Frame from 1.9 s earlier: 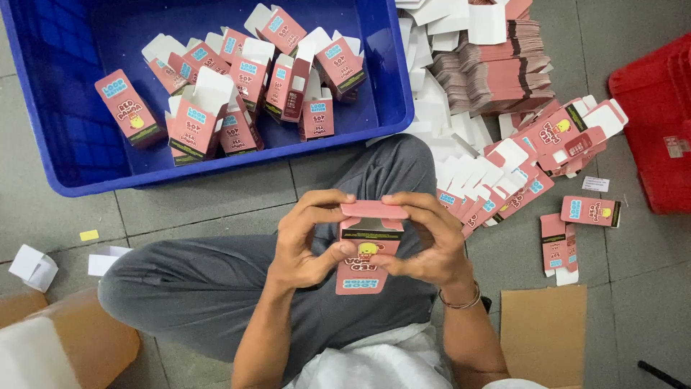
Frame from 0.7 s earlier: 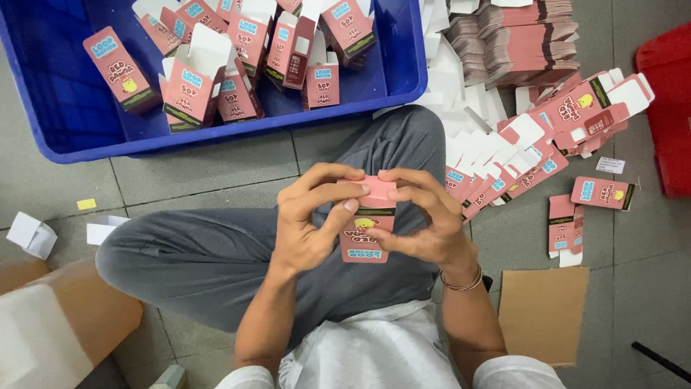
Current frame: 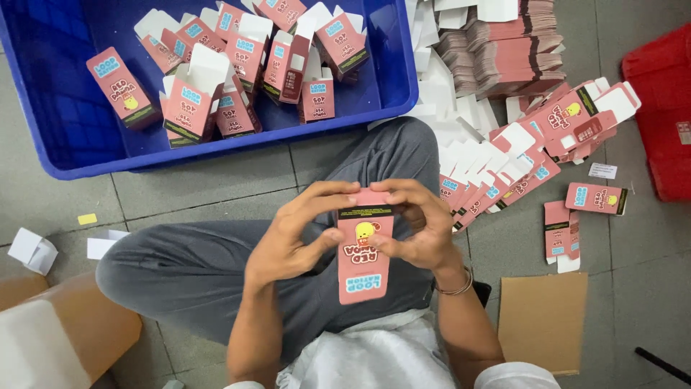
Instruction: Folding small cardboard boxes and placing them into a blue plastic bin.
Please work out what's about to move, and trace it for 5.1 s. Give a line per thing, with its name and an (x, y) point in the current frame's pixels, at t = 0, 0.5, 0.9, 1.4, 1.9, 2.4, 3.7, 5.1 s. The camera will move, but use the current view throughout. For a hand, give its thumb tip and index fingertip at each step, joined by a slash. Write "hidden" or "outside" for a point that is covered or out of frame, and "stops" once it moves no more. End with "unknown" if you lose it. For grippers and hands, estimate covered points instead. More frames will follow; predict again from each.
pink cardboard box: (365, 246) (388, 234) (385, 210) (411, 209) (406, 209) (406, 209) (406, 209) (395, 211)
white cardboard insert: hidden hidden hidden hidden hidden (501, 101) (470, 170) (404, 202)
left hand: (344, 230)/(357, 197) (359, 251)/(378, 223) (375, 223)/(369, 194) (400, 210)/(388, 212) (355, 212)/(354, 205) (359, 193)/(358, 182) (441, 187)/(458, 130) (391, 216)/(416, 179)
right hand: (372, 238)/(391, 202) (390, 201)/(389, 179) (452, 176)/(465, 173) (473, 165)/(484, 167) (463, 110)/(486, 105) (515, 109)/(525, 107) (478, 180)/(482, 174) (375, 223)/(408, 198)

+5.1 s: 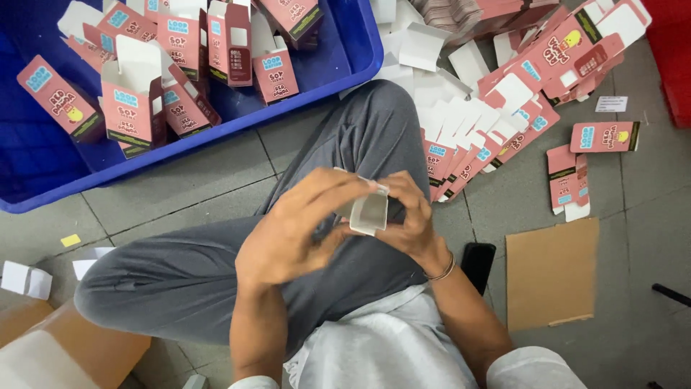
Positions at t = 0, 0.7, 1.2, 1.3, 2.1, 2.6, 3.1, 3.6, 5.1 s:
pink cardboard box: (373, 203) (377, 211) (363, 215) (365, 216) (370, 219) (355, 211) (348, 209) (343, 210) hidden
white cardboard insert: (367, 211) (376, 236) (371, 244) (377, 248) (382, 235) (352, 218) (346, 216) (344, 216) hidden
left hand: (357, 226)/(374, 186) (358, 248)/(378, 220) (358, 255)/(374, 212) (360, 262)/(377, 218) (378, 238)/(371, 213) (337, 248)/(305, 204) (332, 239)/(317, 205) (329, 243)/(326, 212) (237, 79)/(218, 67)
right hand: (354, 218)/(384, 187) (362, 225)/(395, 200) (359, 220)/(383, 207) (359, 217)/(386, 206) (358, 258)/(386, 211) (336, 227)/(383, 199) (332, 236)/(371, 208) (333, 239)/(361, 208) (427, 141)/(438, 137)

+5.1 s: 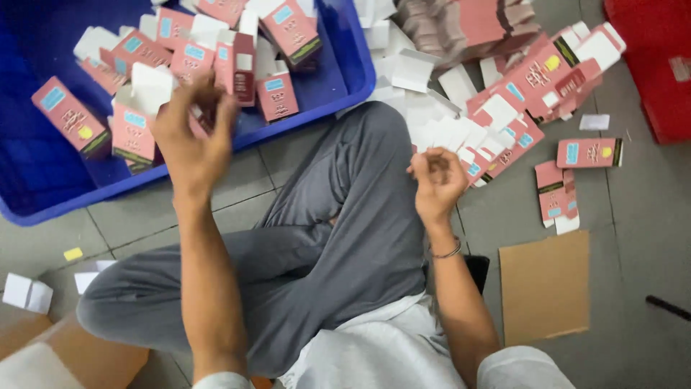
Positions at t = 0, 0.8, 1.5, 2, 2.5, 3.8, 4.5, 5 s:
pink cardboard box: hidden (475, 142) (373, 182) (340, 177) (354, 188) (388, 166) (368, 172) (317, 241)
left hand: (239, 95)/(222, 83) (326, 193)/(319, 169) (390, 236)/(338, 148) (373, 210)/(316, 158) (353, 239)/(309, 154) (333, 235)/(304, 165) (347, 214)/(314, 171) (284, 243)/(277, 164)
right hand: (416, 154)/(426, 150) (468, 162)/(525, 139) (360, 225)/(418, 147) (347, 223)/(394, 159) (358, 210)/(385, 153) (395, 194)/(447, 136) (368, 196)/(407, 160) (337, 242)/(332, 247)

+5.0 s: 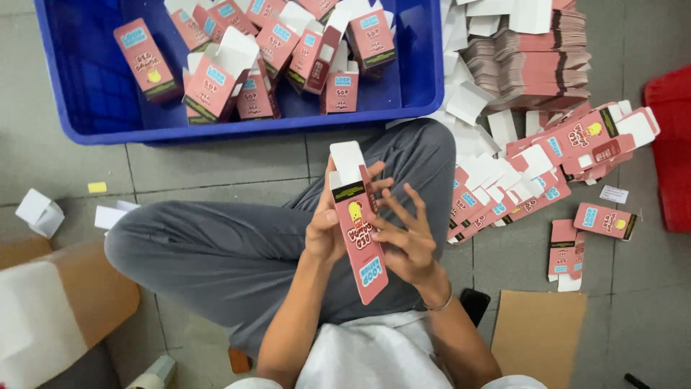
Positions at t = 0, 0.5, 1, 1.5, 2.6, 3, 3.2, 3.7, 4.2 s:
pink cardboard box: (358, 227) (342, 229) (354, 231) (363, 224) (366, 243) (360, 244) (354, 242) (349, 241) (354, 239)
left hand: (332, 218)/(338, 149) (329, 235)/(355, 162) (358, 247)/(356, 174) (363, 226)/(350, 206) (364, 235)/(356, 218) (343, 212)/(347, 207) (337, 213)/(345, 206) (326, 206)/(336, 201) (333, 226)/(349, 214)
right hand: (376, 233)/(371, 236) (386, 259)/(396, 262) (356, 252)/(374, 194) (362, 241)/(382, 200) (364, 251)/(385, 215) (357, 252)/(376, 208) (355, 250)/(374, 204) (347, 253)/(366, 209) (355, 249)/(377, 214)

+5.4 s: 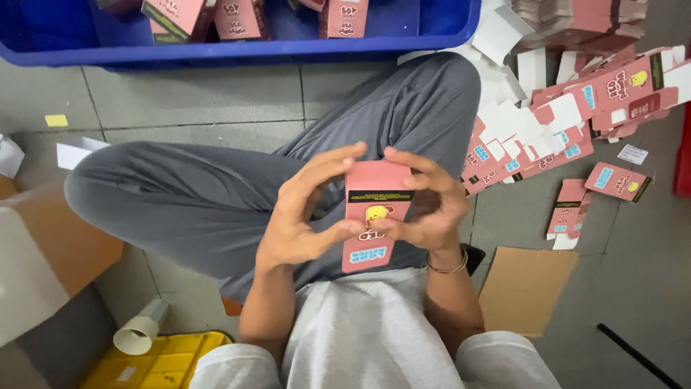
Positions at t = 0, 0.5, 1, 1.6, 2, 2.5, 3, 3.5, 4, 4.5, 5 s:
pink cardboard box: (375, 213) (389, 208) (420, 154) (469, 157) (460, 167) (460, 163) (452, 173) (413, 159) (397, 164) (400, 168) (394, 167)
white cardboard insert: (498, 33) (498, 33) (498, 33) (498, 33) (526, 34) (521, 58) (512, 99) (378, 169) (377, 169) (391, 174) (396, 178)
left hand: (365, 226)/(356, 165) (371, 213)/(379, 187) (413, 178)/(399, 126) (472, 101)/(477, 100) (513, 48)/(542, 1) (532, 40)/(548, 24) (524, 58)/(546, 30) (374, 202)/(387, 128) (361, 192)/(383, 156) (371, 188)/(406, 149) (379, 180)/(401, 155)
right hand: (375, 221)/(410, 183) (389, 175)/(378, 151) (517, 118)/(517, 114) (441, 178)/(465, 157) (429, 192)/(459, 162) (427, 190)/(455, 161) (426, 191)/(452, 166) (382, 183)/(405, 144) (365, 187)/(382, 147) (366, 184)/(387, 148) (372, 180)/(389, 147)

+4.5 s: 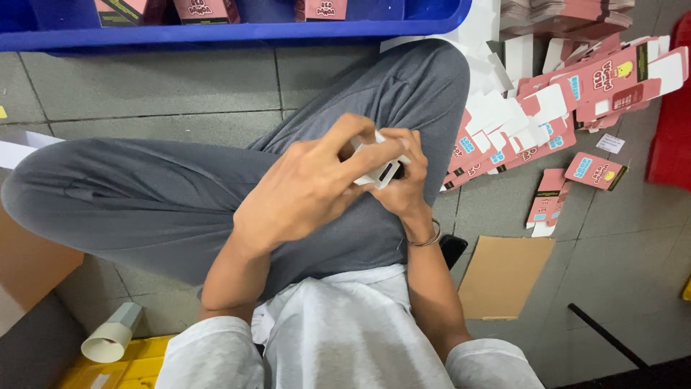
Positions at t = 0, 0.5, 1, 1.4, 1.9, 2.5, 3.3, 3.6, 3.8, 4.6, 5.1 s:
pink cardboard box: (387, 162) (379, 161) (373, 157) (375, 157) (390, 159) (398, 132) (334, 8) outside outside stops
pink cardboard box: hidden hidden hidden hidden hidden hidden hidden hidden hidden (478, 144) (547, 135)
left hand: (358, 187)/(398, 148) (367, 180)/(392, 154) (359, 202)/(392, 169) (360, 211)/(392, 168) (359, 195)/(383, 165) (372, 182)/(393, 158) (310, 65)/outside outside outside (324, 102)/(325, 98) (323, 116)/(321, 99)
right hand: (351, 179)/(373, 141) (357, 174)/(376, 141) (362, 165)/(377, 139) (361, 163)/(377, 140) (361, 167)/(377, 139) (379, 166)/(402, 147) (401, 177)/(430, 98) (390, 158)/(425, 97) (425, 147)/(454, 107) (459, 149)/(498, 118) (527, 146)/(607, 123)

